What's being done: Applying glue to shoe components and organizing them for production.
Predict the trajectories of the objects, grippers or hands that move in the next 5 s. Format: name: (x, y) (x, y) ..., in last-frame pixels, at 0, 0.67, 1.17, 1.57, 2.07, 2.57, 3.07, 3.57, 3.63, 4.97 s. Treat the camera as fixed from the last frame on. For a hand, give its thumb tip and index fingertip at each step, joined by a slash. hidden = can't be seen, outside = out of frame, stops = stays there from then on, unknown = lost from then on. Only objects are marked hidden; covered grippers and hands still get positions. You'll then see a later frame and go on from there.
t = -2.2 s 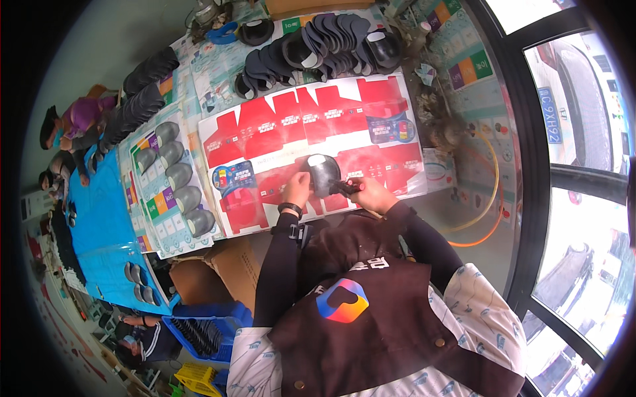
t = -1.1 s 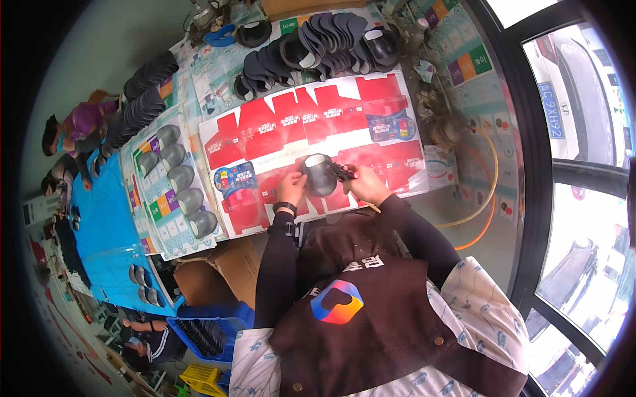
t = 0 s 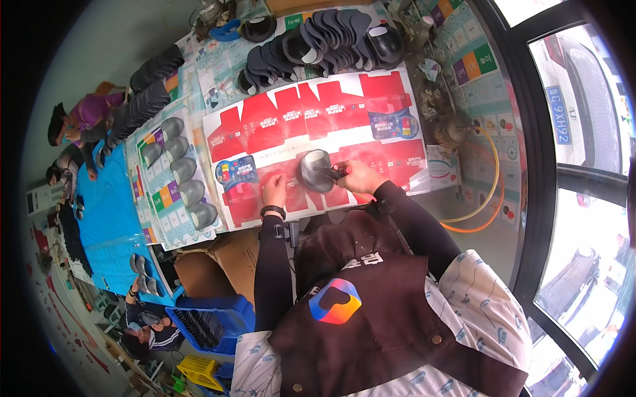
black glue spray gun: (336, 174) (376, 153) (363, 154) (367, 162) (373, 172) (379, 184) (384, 206) (382, 174) (378, 171) (352, 170)
dark shoe piece with white patch: (317, 171) (316, 171) (151, 191) (152, 186) (153, 179) (155, 172) stops
dark shoe piece with white patch: (247, 82) (247, 82) (247, 82) (247, 82) (247, 82) (247, 82) (234, 84) (295, 184) (299, 186) (329, 173)
left hand: (283, 174)/(285, 177) (306, 170)/(302, 172) (160, 201)/(161, 199) (182, 157)/(175, 163) (240, 80)/(231, 80) (258, 101)/(246, 106) (239, 85)/(237, 88) (288, 178)/(284, 169) (294, 183)/(290, 172) (315, 172)/(308, 170)
right hand: (340, 181)/(333, 173) (380, 168)/(373, 157) (373, 169)/(362, 161) (359, 171)/(352, 164) (364, 168)/(364, 156) (373, 195)/(370, 177) (386, 224)/(382, 207) (385, 190)/(379, 172) (385, 188)/(377, 172) (352, 170)/(352, 169)

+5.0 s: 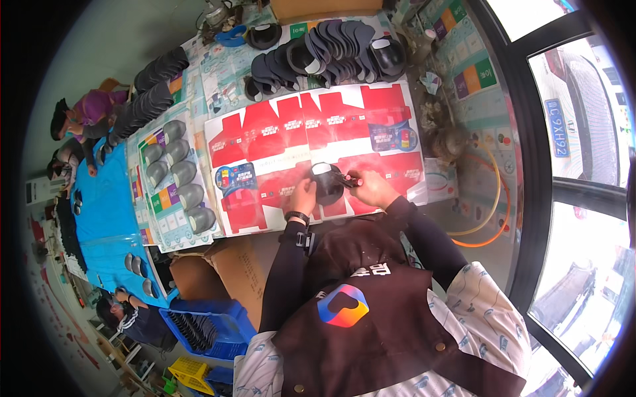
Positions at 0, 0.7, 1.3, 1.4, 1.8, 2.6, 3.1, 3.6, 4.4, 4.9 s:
black glue spray gun: (350, 182) (353, 188) (351, 185) (351, 178) (351, 190) (348, 197) (338, 177) (334, 185) (385, 170) (359, 165)
dark shoe piece with white patch: (327, 184) (325, 184) (325, 184) (324, 184) (323, 184) (322, 185) (322, 184) (322, 184) (308, 184) (158, 204)
left hand: (313, 182)/(306, 180) (312, 183)/(307, 178) (307, 181)/(308, 179) (307, 181)/(307, 180) (309, 183)/(308, 180) (316, 185)/(308, 181) (283, 188)/(282, 188) (278, 191)/(278, 190) (309, 182)/(305, 184) (166, 212)/(165, 213)
right hand: (350, 182)/(350, 180) (357, 189)/(356, 187) (350, 187)/(351, 182) (351, 185)/(351, 180) (352, 198)/(348, 189) (354, 200)/(353, 194) (340, 187)/(339, 176) (339, 194)/(334, 185) (386, 183)/(379, 174) (370, 180)/(360, 169)

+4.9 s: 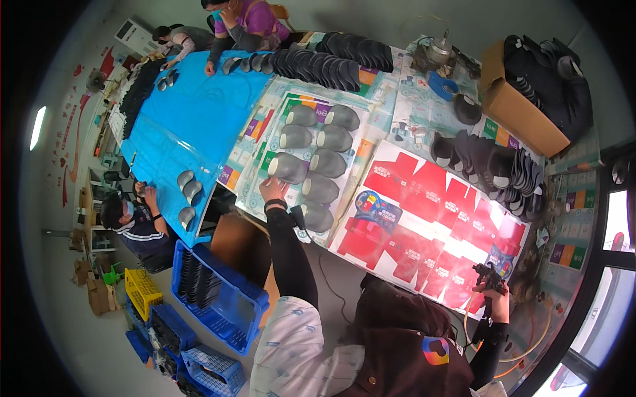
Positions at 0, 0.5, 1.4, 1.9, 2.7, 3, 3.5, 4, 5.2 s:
black glue spray gun: (489, 279) (486, 284) (489, 302) (496, 314) (465, 286) (464, 285) (468, 278) (469, 288) (462, 294)
dark shoe piece with white patch: (443, 150) (443, 150) (428, 189) (433, 196) (438, 270) (438, 271) (442, 272) (437, 271) (447, 274)
left hand: (278, 175)/(274, 174) (306, 163)/(306, 163) (403, 188)/(403, 186) (414, 192)/(403, 181) (424, 268)/(418, 254) (424, 267)/(418, 254) (427, 269)/(421, 255) (420, 267)/(415, 253) (429, 268)/(423, 256)
right hand: (489, 294)/(486, 282) (480, 295)/(480, 284) (483, 315)/(485, 304) (492, 327)/(494, 315) (468, 293)/(466, 287) (466, 290)/(464, 284) (469, 286)/(468, 277) (470, 293)/(467, 286) (468, 298)/(465, 291)

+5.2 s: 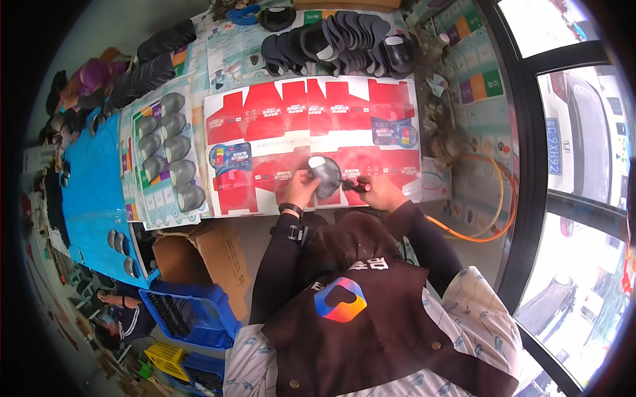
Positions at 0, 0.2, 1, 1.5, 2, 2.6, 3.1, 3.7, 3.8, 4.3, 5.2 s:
black glue spray gun: (354, 187) (346, 181) (339, 173) (339, 180) (353, 168) (382, 162) (349, 160) (369, 192) (373, 204) (380, 186) (353, 180)
dark shoe piece with white patch: (324, 176) (318, 177) (319, 178) (319, 178) (312, 178) (172, 200) (165, 190) (157, 190) stops
dark shoe piece with white patch: hidden hidden hidden hidden hidden hidden hidden (267, 55) (268, 51) (259, 105) (316, 174)
left hand: (316, 180)/(306, 172) (305, 182)/(297, 176) (277, 184)/(276, 182) (283, 182)/(284, 182) (296, 182)/(294, 184) (175, 215)/(169, 214) (172, 201)/(169, 202) (269, 72)/(271, 66) (275, 66)/(277, 63) (248, 100)/(240, 98) (308, 182)/(302, 169)
right hand: (362, 188)/(357, 182) (348, 193)/(343, 183) (345, 185)/(338, 180) (342, 187)/(337, 183) (360, 181)/(356, 170) (387, 176)/(377, 166) (350, 177)/(343, 163) (367, 209)/(366, 189) (371, 220)/(371, 203) (381, 202)/(380, 181) (360, 191)/(356, 179)

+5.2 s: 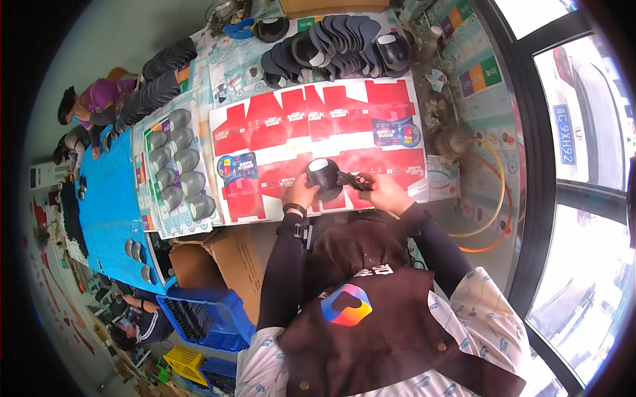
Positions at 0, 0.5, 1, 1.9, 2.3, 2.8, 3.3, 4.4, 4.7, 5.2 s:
black glue spray gun: (356, 182) (354, 175) (358, 174) (354, 171) (359, 174) (358, 182) (356, 191) (353, 169) (351, 169) (351, 175)
left hand: (317, 185)/(311, 173) (321, 182)/(317, 169) (325, 181)/(320, 172) (321, 180)/(319, 175) (323, 180)/(321, 174) (318, 176)/(318, 175) (323, 179)/(320, 176) (302, 179)/(298, 177) (278, 184)/(277, 182) (277, 183)/(277, 181)
right hand: (363, 193)/(359, 180) (362, 185)/(359, 175) (368, 184)/(363, 168) (362, 176)/(361, 173) (366, 182)/(364, 175) (364, 194)/(360, 182) (363, 196)/(360, 190) (351, 182)/(351, 174) (350, 181)/(347, 174) (349, 188)/(344, 177)

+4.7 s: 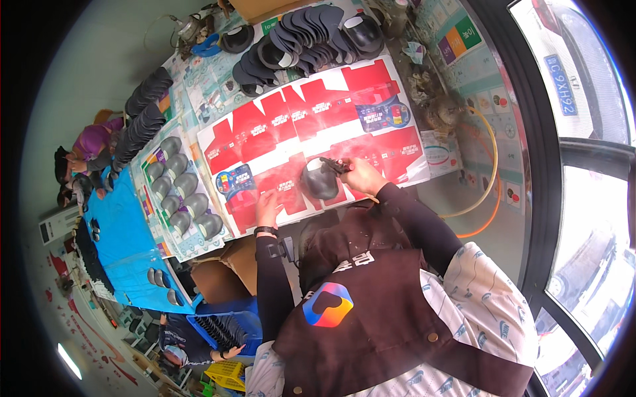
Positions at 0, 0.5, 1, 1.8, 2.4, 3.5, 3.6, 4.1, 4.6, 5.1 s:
black glue spray gun: (337, 167) (338, 173) (343, 175) (403, 142) (360, 169) hidden hidden hidden hidden hidden
dark shoe piece with white patch: (161, 186) (161, 186) (161, 186) (161, 186) (161, 186) (161, 188) (161, 183) (149, 214) (136, 242) (128, 243)
dark shoe piece with white patch: (171, 204) (171, 204) (171, 204) (171, 204) (171, 204) (170, 206) (170, 201) (159, 230) (143, 246) (135, 240)
dark shoe piece with white patch: (181, 221) (181, 221) (181, 221) (181, 221) (181, 221) (180, 224) (180, 220) (168, 244) (149, 251) (141, 236)
dark shoe piece with white patch: (320, 179) (320, 179) (320, 179) (264, 208) (189, 247) (197, 237) (198, 234) (185, 255) (155, 256) (141, 236)
colorful printed cardboard sheet: (180, 194) (180, 194) (180, 194) (180, 194) (180, 194) (182, 199) (181, 192) (166, 215) (145, 234) (135, 230)
left hand: (275, 192)/(275, 190) (274, 191)/(275, 189) (291, 185)/(291, 185) (264, 214)/(264, 213) (205, 250)/(204, 250) (185, 238)/(188, 237) (187, 234)/(189, 231) (184, 257)/(185, 251) (173, 262)/(172, 259) (162, 261)/(162, 262)
right hand: (342, 176)/(338, 169) (343, 183)/(336, 173) (346, 182)/(342, 177) (406, 156)/(412, 131) (278, 193)/(274, 186) (245, 187)/(244, 184) (244, 186)/(241, 178) (215, 196)/(212, 183) (152, 201)/(151, 196) (129, 201)/(128, 197)

